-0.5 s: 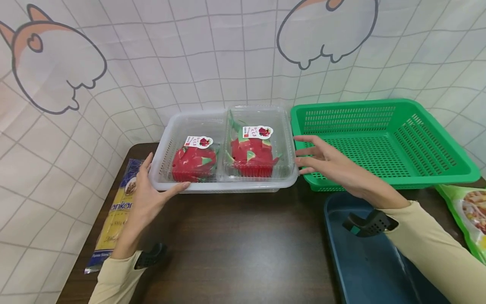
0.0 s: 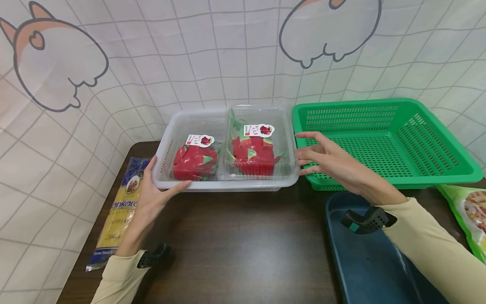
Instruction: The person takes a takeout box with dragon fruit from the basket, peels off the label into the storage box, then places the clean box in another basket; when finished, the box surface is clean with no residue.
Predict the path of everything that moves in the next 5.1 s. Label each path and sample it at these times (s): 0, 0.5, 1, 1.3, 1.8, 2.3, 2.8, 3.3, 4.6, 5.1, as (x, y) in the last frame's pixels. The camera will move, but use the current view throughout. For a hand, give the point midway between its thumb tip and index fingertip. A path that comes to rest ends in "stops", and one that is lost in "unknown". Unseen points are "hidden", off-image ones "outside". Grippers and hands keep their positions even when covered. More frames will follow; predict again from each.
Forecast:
clear plastic box with dragon fruit: (258, 144) (258, 143) (258, 143) (257, 142) (254, 140) (254, 140) (254, 140) (255, 140) (257, 182) (263, 222)
white dragon fruit label sticker: (259, 131) (251, 129) (251, 129) (251, 129) (244, 124) (244, 124) (246, 125) (247, 123) (247, 155) (255, 208)
left hand: (172, 167) (172, 166) (172, 167) (172, 167) (172, 167) (172, 167) (172, 167) (173, 167) (172, 169) (160, 160)
right hand: (293, 144) (290, 134) (290, 142) (286, 146) (281, 137) (277, 133) (271, 133) (275, 129) (302, 142) (307, 171)

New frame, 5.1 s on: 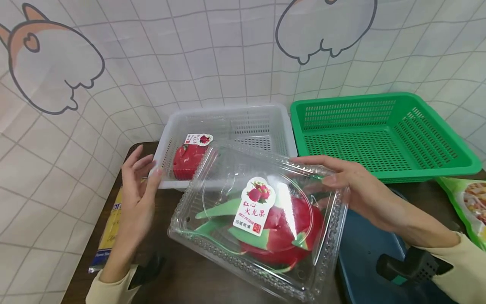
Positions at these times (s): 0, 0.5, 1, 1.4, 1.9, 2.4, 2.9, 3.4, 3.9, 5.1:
clear plastic box with dragon fruit: (262, 220) (261, 225) (262, 237) (259, 242) (250, 245) (254, 244) (253, 235) (252, 231) stops
white dragon fruit label sticker: (254, 205) (252, 213) (254, 228) (254, 238) (245, 237) (251, 234) (251, 225) (251, 221) stops
left hand: (159, 159) (197, 180) (205, 189) (203, 198) (195, 206) (204, 211) (210, 204) (210, 201) (210, 201) (204, 203)
right hand: (305, 168) (302, 173) (296, 181) (299, 181) (297, 206) (291, 205) (290, 200) (290, 197) (290, 194) (289, 193)

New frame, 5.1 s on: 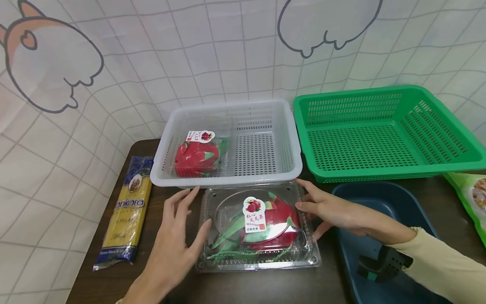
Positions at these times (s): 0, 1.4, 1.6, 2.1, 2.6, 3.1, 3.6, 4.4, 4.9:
left hand: (207, 201) (240, 219) stops
right hand: (293, 190) (296, 194) (291, 196) (248, 202) (245, 205) (243, 203) (243, 197) (245, 205) (246, 216)

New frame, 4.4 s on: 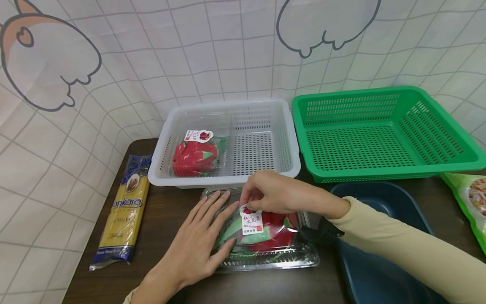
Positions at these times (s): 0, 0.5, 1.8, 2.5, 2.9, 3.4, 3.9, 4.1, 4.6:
white dragon fruit label sticker: (251, 220) (253, 224) (361, 227) (363, 251) (355, 250) (354, 250) (353, 249) (353, 248) (355, 254)
right hand: (243, 205) (244, 216) (359, 215) (353, 241) (346, 236) (343, 236) (340, 232) (340, 229) (340, 221)

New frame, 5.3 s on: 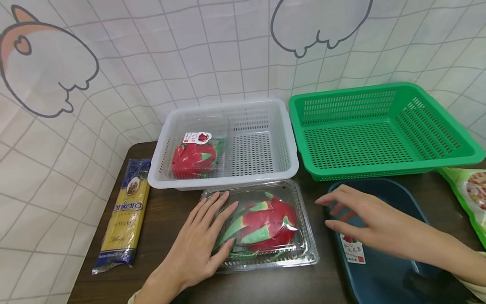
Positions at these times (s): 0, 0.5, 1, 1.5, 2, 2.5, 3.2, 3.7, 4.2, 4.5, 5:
clear plastic box with dragon fruit: (256, 225) (256, 225) (256, 225) (256, 225) (258, 225) (257, 226) (256, 229) (256, 234) (254, 237) (251, 227) (256, 220)
left hand: (237, 217) (236, 218) (236, 218) (236, 217) (219, 214) (209, 209) (210, 207) (210, 208) (197, 211) (190, 205) (191, 194)
right hand: (319, 213) (297, 204) (292, 203) (291, 202) (293, 202) (293, 202) (297, 207) (299, 212) (305, 216) (310, 203) (319, 191)

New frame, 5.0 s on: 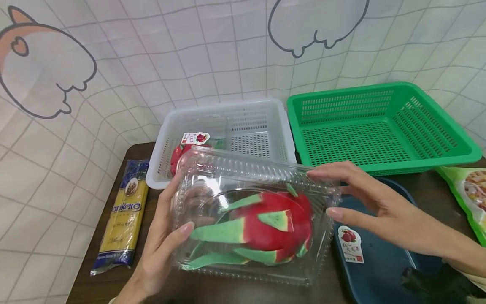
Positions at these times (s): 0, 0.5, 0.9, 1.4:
clear plastic box with dragon fruit: (254, 220) (274, 235) (277, 246) (275, 252)
left hand: (189, 194) (218, 200) (227, 205) (232, 201)
right hand: (317, 190) (299, 206) (294, 213) (287, 212)

